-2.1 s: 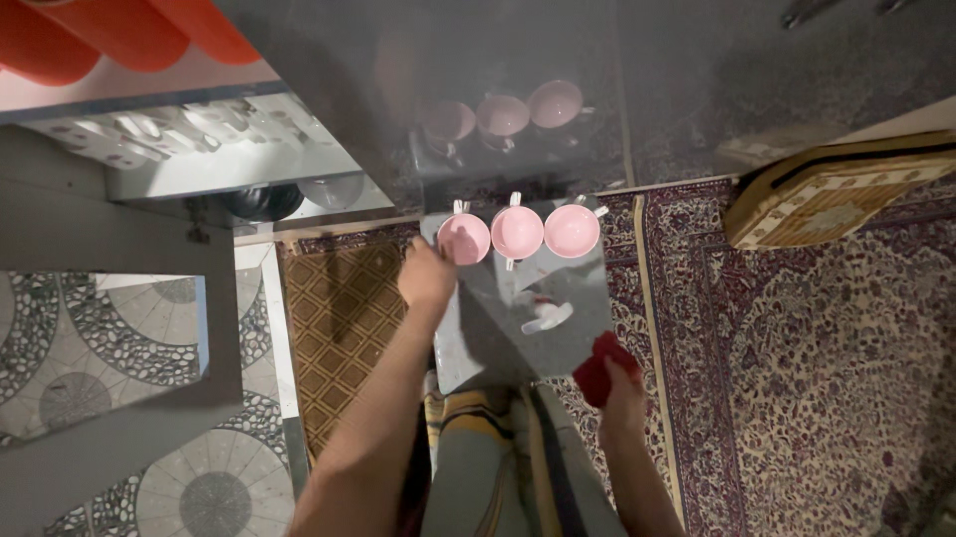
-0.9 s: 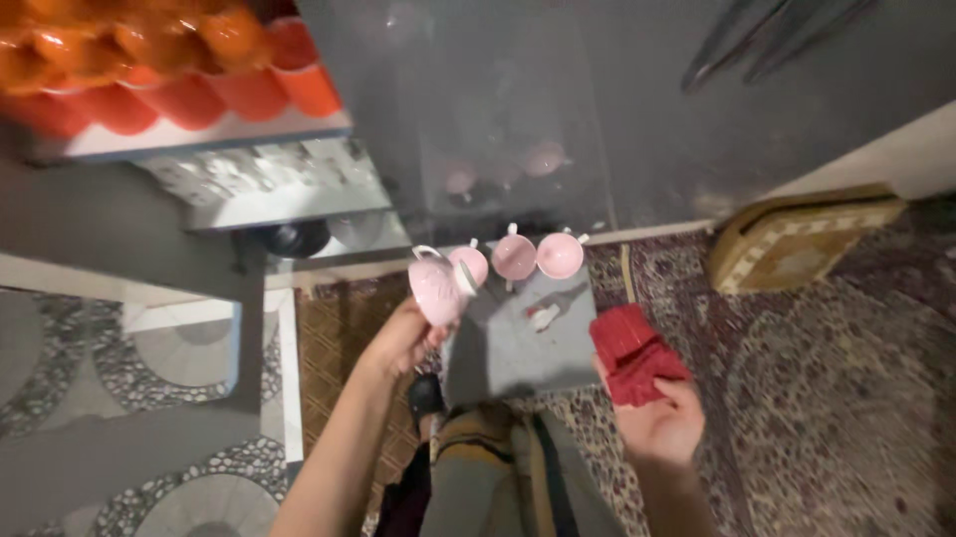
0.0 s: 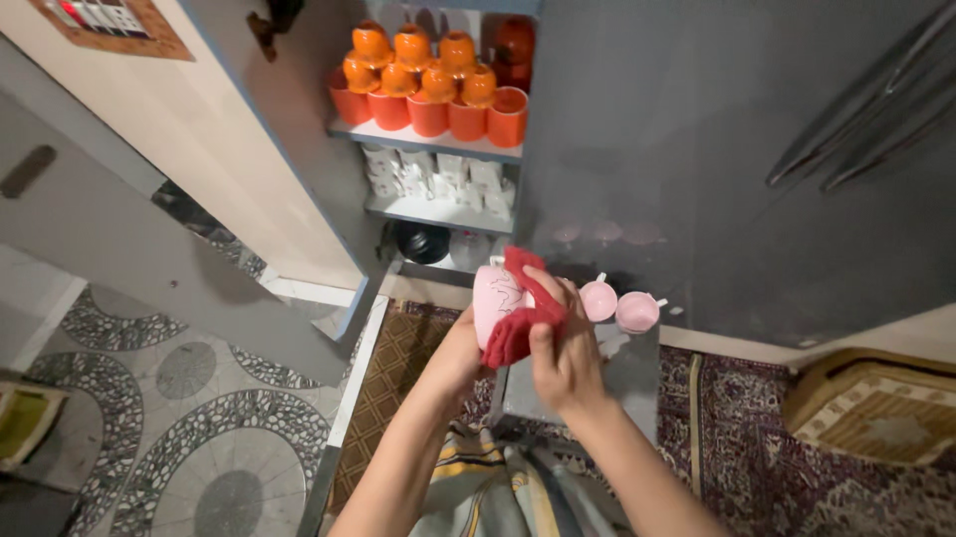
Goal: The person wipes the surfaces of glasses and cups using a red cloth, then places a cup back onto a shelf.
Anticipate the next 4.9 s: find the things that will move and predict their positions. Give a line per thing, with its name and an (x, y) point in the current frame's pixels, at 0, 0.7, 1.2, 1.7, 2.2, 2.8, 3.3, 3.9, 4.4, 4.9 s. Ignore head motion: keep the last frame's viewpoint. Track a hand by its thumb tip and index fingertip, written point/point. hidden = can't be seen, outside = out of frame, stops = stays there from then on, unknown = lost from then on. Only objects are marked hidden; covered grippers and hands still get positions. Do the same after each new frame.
pink cup with white handle: (497, 303) (409, 283) (353, 264) (280, 241) (345, 232) (377, 250) (344, 262) (373, 245) (372, 251) (331, 243)
red cloth: (526, 310) (457, 312) (365, 308) (304, 317) (347, 321) (365, 335) (370, 275) (359, 324) (368, 317) (351, 320)
left hand: (505, 310)/(519, 302) (365, 277)/(358, 248) (293, 249)/(306, 227) (238, 260)/(277, 207) (287, 240)/(342, 213) (308, 239)/(369, 232) (285, 266)/(349, 221) (309, 244)/(375, 238) (310, 244)/(375, 239) (290, 253)/(315, 193)
right hand: (533, 317)/(531, 268) (463, 348)/(484, 280) (378, 334)/(361, 310) (302, 284)/(297, 253) (330, 294)/(336, 268) (350, 322)/(356, 283) (360, 348)/(362, 294) (379, 303)/(366, 263) (367, 306)/(364, 266) (355, 308)/(350, 271)

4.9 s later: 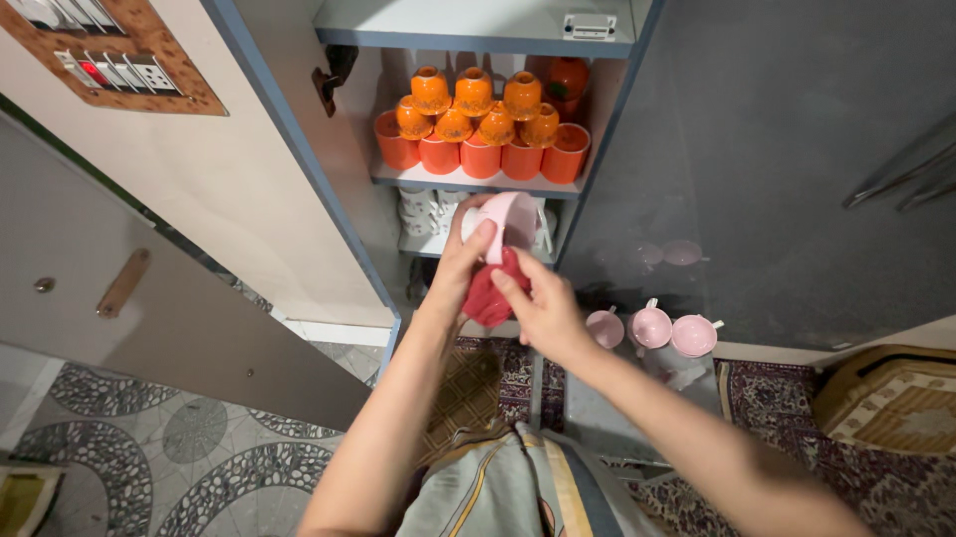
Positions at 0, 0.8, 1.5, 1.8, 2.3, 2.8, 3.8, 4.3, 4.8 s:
pink cup with white handle: (502, 227) (502, 261) (492, 274) (503, 288) (512, 291) (513, 303) (515, 278) (511, 278) (526, 270)
red cloth: (493, 292) (517, 266) (524, 285) (519, 274) (524, 290) (534, 302) (515, 303) (516, 300) (520, 293)
left hand: (483, 224)/(492, 194) (484, 219)/(504, 233) (472, 237)/(498, 251) (486, 249)/(510, 257) (501, 250)/(519, 267) (506, 261)/(525, 274) (492, 234)/(516, 258) (486, 236)/(523, 255) (497, 234)/(516, 236)
right hand: (500, 282)/(499, 256) (526, 310)/(498, 263) (551, 305)/(540, 279) (538, 312)/(528, 275) (543, 339)/(515, 289) (554, 333)/(516, 301) (523, 321)/(516, 286) (509, 318)/(516, 286) (522, 344)/(515, 286)

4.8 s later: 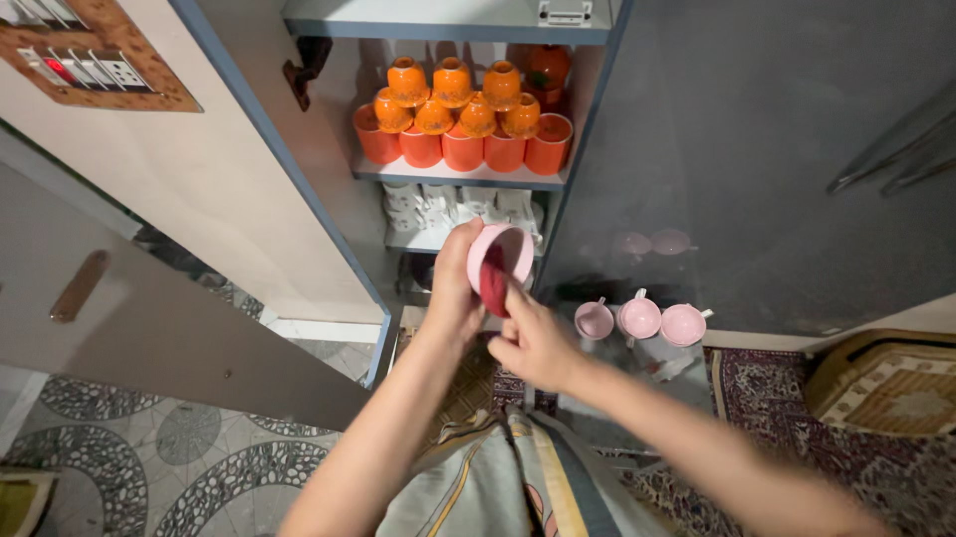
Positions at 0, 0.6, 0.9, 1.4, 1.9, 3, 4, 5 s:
pink cup with white handle: (500, 260) (502, 262) (505, 270) (503, 287) (493, 273) (501, 264) (492, 278) (498, 268)
red cloth: (494, 283) (506, 287) (541, 262) (527, 273) (521, 271) (519, 289) (505, 297) (527, 293)
left hand: (470, 223)/(490, 226) (484, 227)/(503, 235) (495, 245)/(495, 241) (493, 244)/(513, 257) (479, 250)/(484, 245) (466, 232)/(499, 240) (470, 238)/(492, 251) (503, 266)/(479, 234)
right hand: (497, 335)/(489, 276) (518, 339)/(495, 282) (568, 277)/(575, 248) (560, 295)/(514, 268) (546, 272)/(530, 266) (513, 311)/(512, 274) (508, 318)/(502, 289) (533, 268)/(509, 281)

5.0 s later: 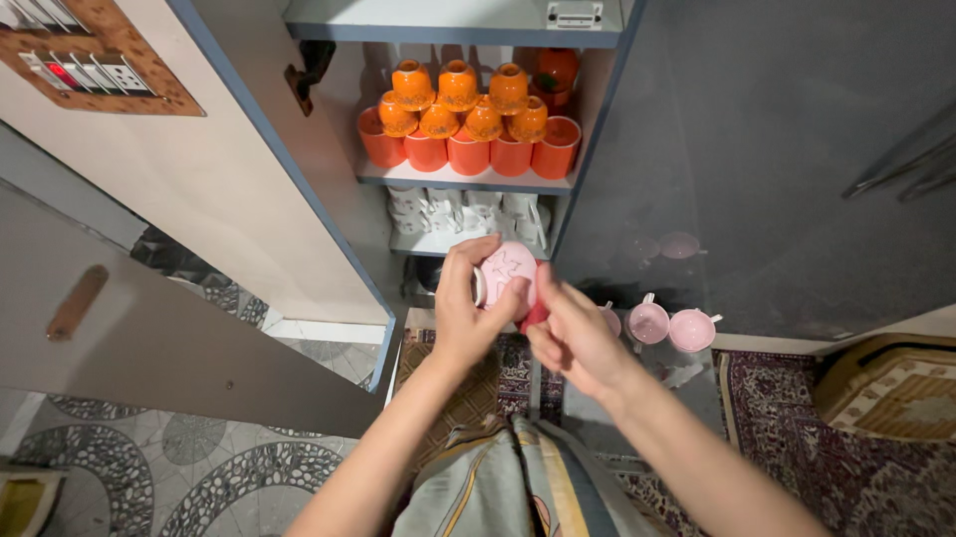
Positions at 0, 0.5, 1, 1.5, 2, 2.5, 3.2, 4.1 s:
pink cup with white handle: (506, 277) (506, 281) (479, 261) (475, 265) (473, 260) (474, 259) (497, 253) (485, 254)
red cloth: (536, 303) (558, 279) (516, 266) (526, 272) (520, 269) (504, 250) (527, 259) (523, 260)
left hand: (512, 275)/(487, 242) (465, 252)/(498, 257) (450, 249)/(481, 245) (442, 248)/(473, 253) (444, 239)/(469, 256) (451, 242)/(481, 247) (495, 261)/(495, 280) (461, 252)/(484, 270)
right hand: (543, 277)/(518, 290) (560, 272)/(554, 289) (500, 320)/(526, 258) (533, 302)/(517, 271) (529, 296)/(514, 270) (506, 289)/(503, 245) (539, 243)/(533, 228) (520, 284)/(540, 241)

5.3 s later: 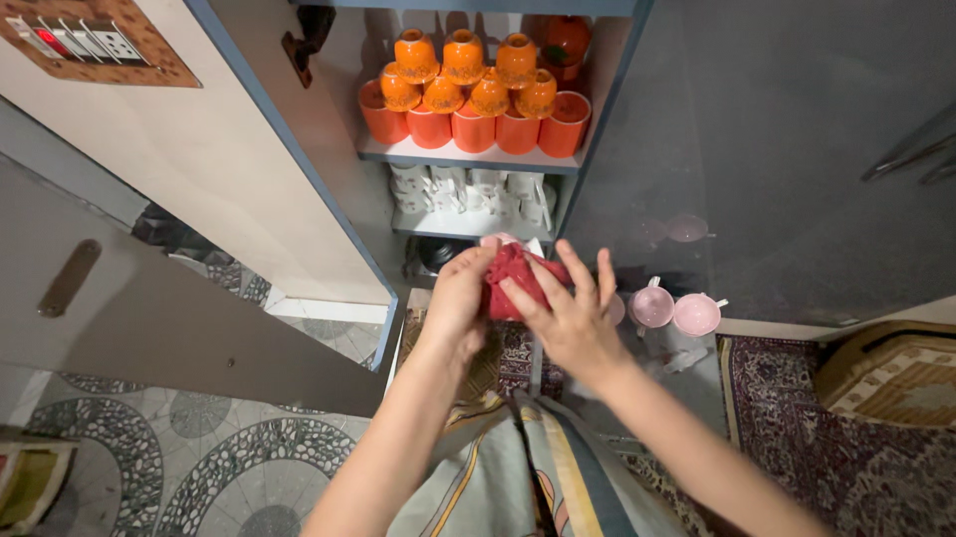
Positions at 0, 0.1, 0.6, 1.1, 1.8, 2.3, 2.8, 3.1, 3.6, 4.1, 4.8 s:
pink cup with white handle: (503, 254) (510, 258) (513, 268) (505, 256) (530, 256) (541, 265) (514, 272) (545, 267) (531, 258) (530, 279) (523, 274)
red cloth: (517, 280) (512, 283) (572, 273) (510, 226) (526, 213) (527, 232) (536, 231) (530, 242) (552, 225) (557, 299) (576, 265)
left hand: (487, 238)/(502, 253) (489, 241)/(508, 254) (491, 238)/(512, 251) (500, 250)/(523, 253) (520, 274)/(537, 266) (523, 283)/(535, 273) (510, 263)/(525, 250) (520, 283)/(534, 269) (529, 273)/(531, 264) (509, 290)/(525, 283) (481, 255)/(511, 246)
right hand: (522, 312)/(507, 283) (530, 299)/(507, 284) (552, 298)/(560, 265) (526, 232)/(526, 203) (551, 216)/(546, 212) (567, 222)/(537, 232) (527, 259)/(536, 213) (573, 239)/(532, 242) (566, 251)/(570, 224) (571, 257)/(531, 262) (585, 290)/(609, 238)

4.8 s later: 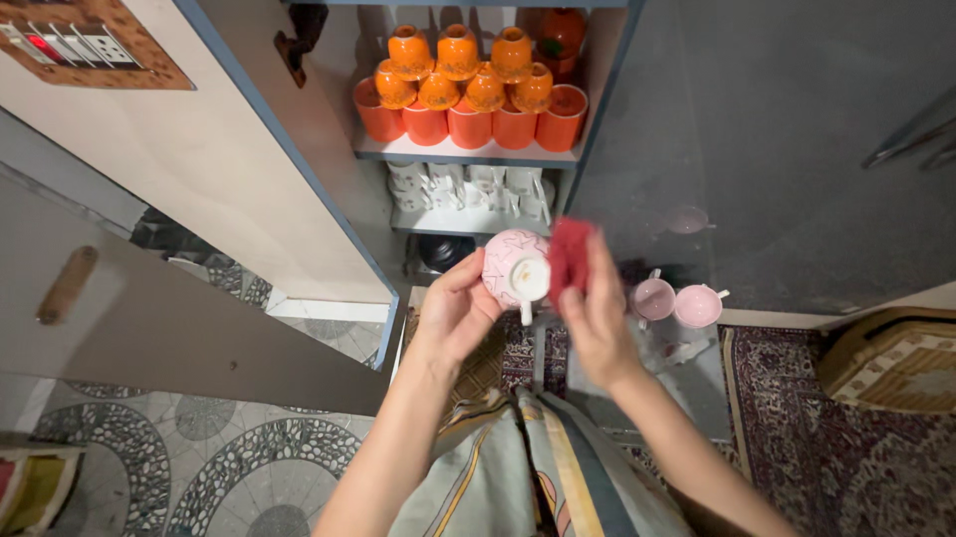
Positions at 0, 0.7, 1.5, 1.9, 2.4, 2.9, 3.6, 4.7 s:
pink cup with white handle: (517, 268) (509, 265) (503, 259) (495, 246) (495, 234) (492, 235) (497, 242) (493, 244)
red cloth: (569, 258) (545, 273) (549, 273) (547, 290) (526, 277) (513, 272) (542, 246) (517, 233)
left hand: (475, 250)/(505, 241) (467, 253)/(501, 239) (466, 250)/(496, 232) (450, 244)/(479, 227) (459, 245)/(483, 227) (474, 253)/(484, 234) (477, 250)/(498, 239) (478, 254)/(507, 239)
right hand: (577, 283)/(602, 230) (541, 308)/(549, 265) (544, 301)/(538, 271) (552, 303)/(550, 278) (520, 305)/(527, 266) (519, 294)/(506, 261) (538, 276)/(526, 242) (503, 262)/(511, 218)

